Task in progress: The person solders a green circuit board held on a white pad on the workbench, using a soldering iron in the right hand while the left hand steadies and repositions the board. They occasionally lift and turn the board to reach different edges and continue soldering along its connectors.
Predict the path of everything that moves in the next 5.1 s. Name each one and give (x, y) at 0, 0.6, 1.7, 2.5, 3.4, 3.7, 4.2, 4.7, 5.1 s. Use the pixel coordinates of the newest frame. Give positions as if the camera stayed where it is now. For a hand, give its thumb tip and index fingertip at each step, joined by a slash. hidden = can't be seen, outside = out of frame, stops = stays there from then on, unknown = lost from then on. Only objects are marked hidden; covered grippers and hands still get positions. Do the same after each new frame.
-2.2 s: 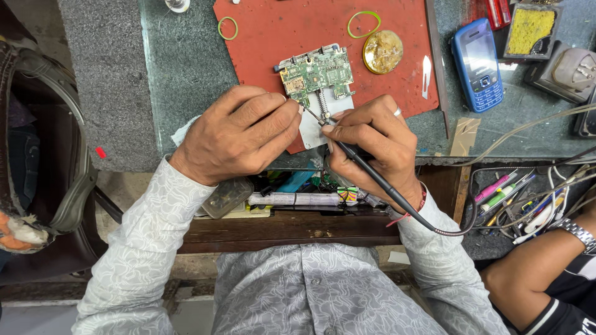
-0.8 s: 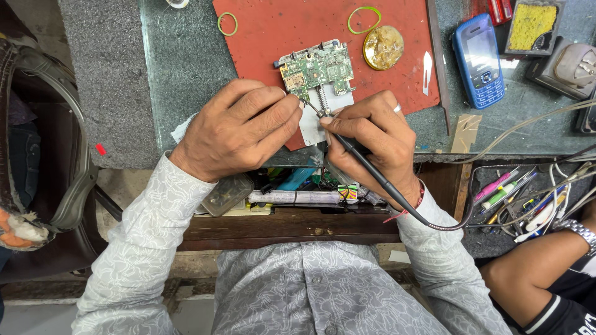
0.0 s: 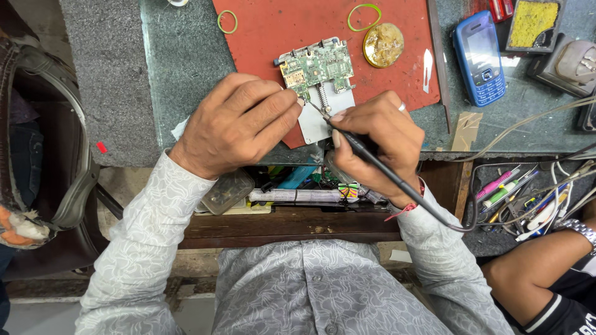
black soldering iron: (380, 166) (383, 163) (388, 153) (384, 151) (382, 147) stops
left hand: (285, 116)/(295, 101) (295, 111)/(290, 107) (297, 110)/(288, 107) (291, 105)/(283, 108) (291, 107)/(283, 110) (289, 108)/(290, 104) (290, 111)/(281, 45) stops
right hand: (335, 132)/(342, 124) (333, 129)/(346, 124) (336, 126)/(344, 118) (334, 124)/(345, 116) (334, 122)/(344, 112) (337, 121)/(348, 113) stops

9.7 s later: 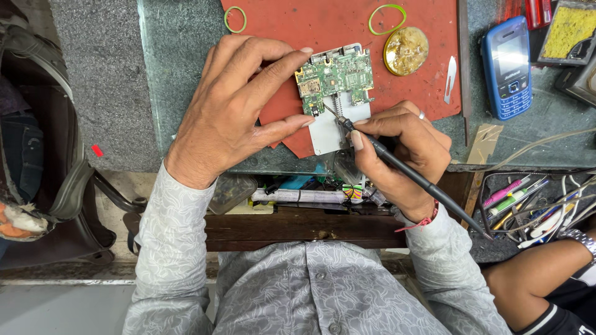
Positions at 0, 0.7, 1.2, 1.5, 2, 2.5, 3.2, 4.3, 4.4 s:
black soldering iron: (402, 167) (405, 173) (424, 176) (428, 179) (438, 186) (432, 184) (426, 178) stops
green circuit board: (334, 75) (334, 79) (336, 84) (337, 89) (338, 91) (338, 88) (336, 80) stops
white board holder plate: (339, 126) (340, 129) (341, 136) (342, 140) (344, 142) (343, 140) (343, 132) stops
left hand: (304, 126)/(302, 57) (304, 127)/(303, 59) (303, 130)/(307, 60) (303, 130)/(309, 65) (303, 133)/(309, 69) (305, 132)/(311, 65) (306, 130)/(311, 54) stops
right hand: (356, 134)/(366, 124) (356, 138)/(367, 132) (380, 133)/(379, 130) (382, 135)/(382, 131) (395, 134)/(390, 131) (388, 130)/(394, 123) (378, 128)/(388, 128) stops

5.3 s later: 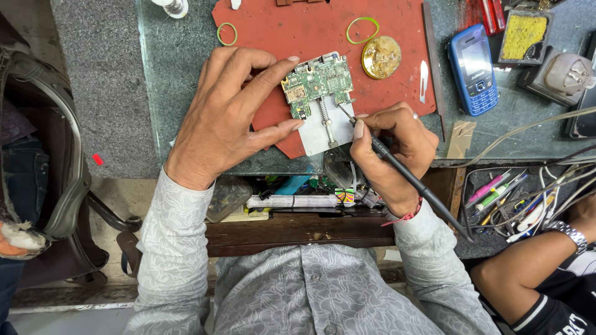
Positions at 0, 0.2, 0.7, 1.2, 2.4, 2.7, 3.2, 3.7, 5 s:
green circuit board: (317, 82) (317, 82) (317, 82) (317, 81) (317, 82) (317, 82) (317, 82) (316, 83) (319, 101)
white board holder plate: (326, 128) (326, 127) (326, 127) (326, 127) (327, 128) (327, 128) (327, 127) (323, 128) (302, 143)
right hand: (357, 125)/(368, 124) (357, 125)/(368, 127) (356, 125)/(368, 127) (357, 126)/(369, 128) (366, 124)/(377, 127) (365, 122)/(379, 127) (371, 125)/(382, 130) (346, 133)/(354, 120) (333, 143)/(337, 128)

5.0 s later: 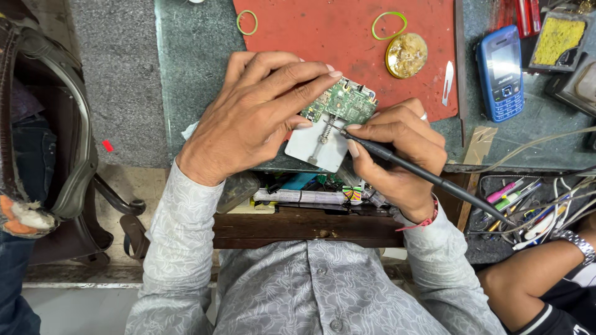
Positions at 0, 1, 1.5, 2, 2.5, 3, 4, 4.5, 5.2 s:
black soldering iron: (413, 169) (403, 172) (403, 171) (401, 174) (402, 174) (403, 171) (398, 169) stops
right hand: (351, 143)/(357, 128) (342, 142)/(346, 127) (343, 141)/(347, 126) (342, 142)/(347, 129) (341, 143)/(346, 128) (343, 140)/(350, 124) (343, 138)/(350, 123) stops

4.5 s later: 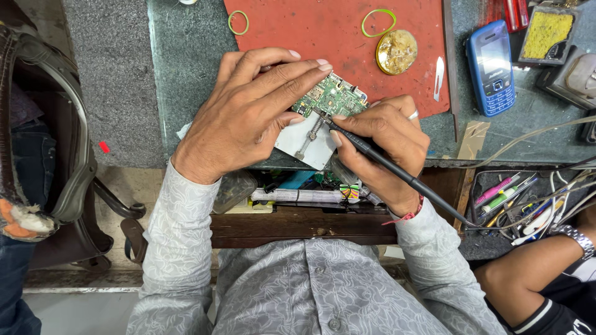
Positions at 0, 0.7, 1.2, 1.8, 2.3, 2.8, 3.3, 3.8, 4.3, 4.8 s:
black soldering iron: (389, 165) (388, 163) (386, 166) (385, 169) (385, 169) (371, 164) stops
green circuit board: (329, 97) (330, 96) (330, 95) (330, 98) (323, 74) (327, 81) stops
white board holder plate: (308, 140) (309, 138) (309, 137) (308, 140) (329, 121) (324, 127) stops
left hand: (300, 120)/(327, 69) (300, 118)/(326, 67) (302, 119)/(326, 69) (300, 122)/(324, 70) (307, 119)/(299, 52) (303, 125)/(312, 65) stops
right hand: (334, 135)/(341, 121) (331, 133)/(340, 118) (331, 133)/(339, 122) (333, 135)/(342, 126) (349, 132)/(356, 118) (331, 133)/(333, 119) stops

